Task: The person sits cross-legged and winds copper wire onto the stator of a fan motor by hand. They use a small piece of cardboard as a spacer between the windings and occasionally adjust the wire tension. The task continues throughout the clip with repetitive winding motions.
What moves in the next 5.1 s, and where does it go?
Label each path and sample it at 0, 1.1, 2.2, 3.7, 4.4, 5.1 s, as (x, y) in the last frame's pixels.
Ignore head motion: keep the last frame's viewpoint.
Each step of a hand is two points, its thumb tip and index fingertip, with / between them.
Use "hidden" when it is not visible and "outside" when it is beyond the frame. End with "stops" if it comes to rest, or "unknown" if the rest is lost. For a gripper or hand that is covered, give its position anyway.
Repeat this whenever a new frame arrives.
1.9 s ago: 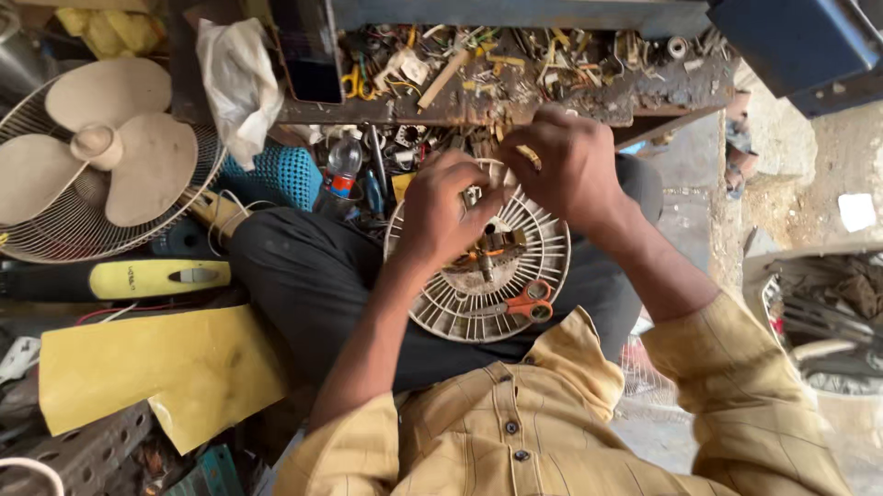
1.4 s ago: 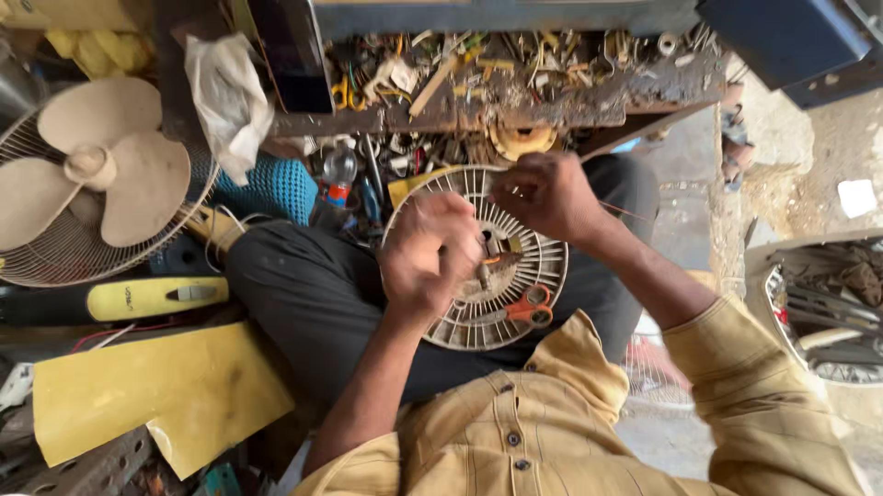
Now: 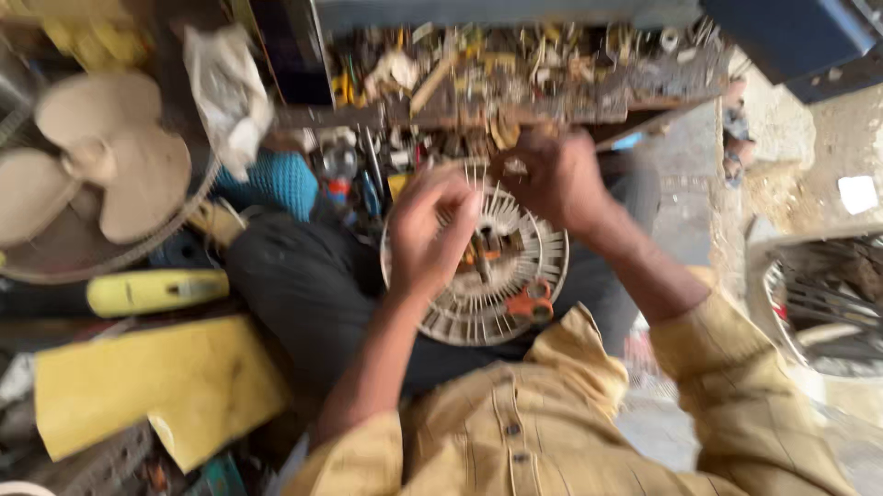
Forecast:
thin copper wire: (494, 179) (517, 212) (513, 282) (542, 180) (493, 156) (495, 190)
left hand: (477, 210)/(470, 210) (497, 282)/(489, 270) (484, 235)/(484, 228) (523, 212)/(524, 203) (495, 213)/(477, 212) (480, 274)/(479, 263)
right hand: (500, 185)/(502, 178) (519, 220)/(519, 210) (529, 305)/(518, 298) (560, 173)/(576, 169) (497, 137)/(511, 136) (489, 184)/(496, 173)

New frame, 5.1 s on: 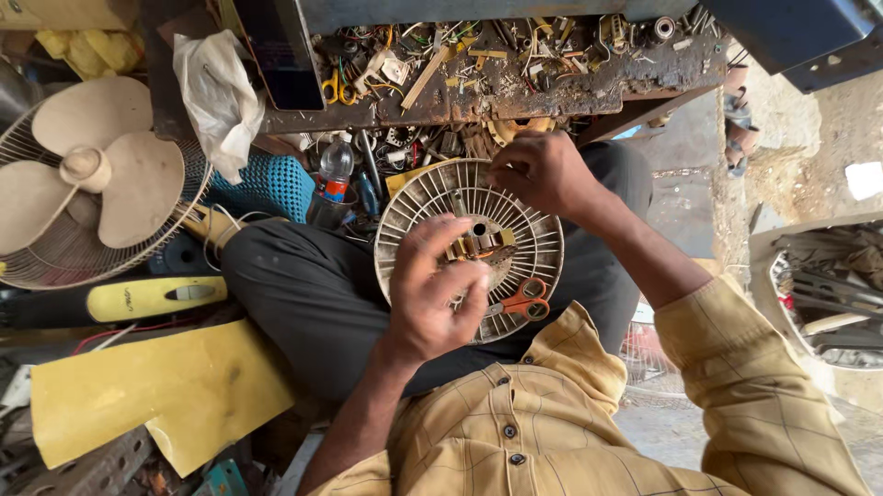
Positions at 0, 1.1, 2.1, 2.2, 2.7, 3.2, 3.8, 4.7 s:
thin copper wire: (490, 186) (498, 246) (485, 216) (477, 180) (529, 214) (497, 292) (495, 292) (487, 181)
left hand: (474, 272)/(474, 262) (485, 249)/(485, 234) (459, 250)/(460, 229) (451, 206)/(450, 187) (492, 266)/(491, 259) (468, 207)/(469, 193) (467, 196)/(472, 194) (459, 222)/(460, 215)
right hand: (484, 180)/(491, 169) (488, 256)/(488, 243) (486, 223)/(482, 221) (484, 177)/(482, 170) (536, 222)/(531, 214) (529, 303)/(503, 297) (518, 293)/(515, 290) (498, 180)/(502, 176)

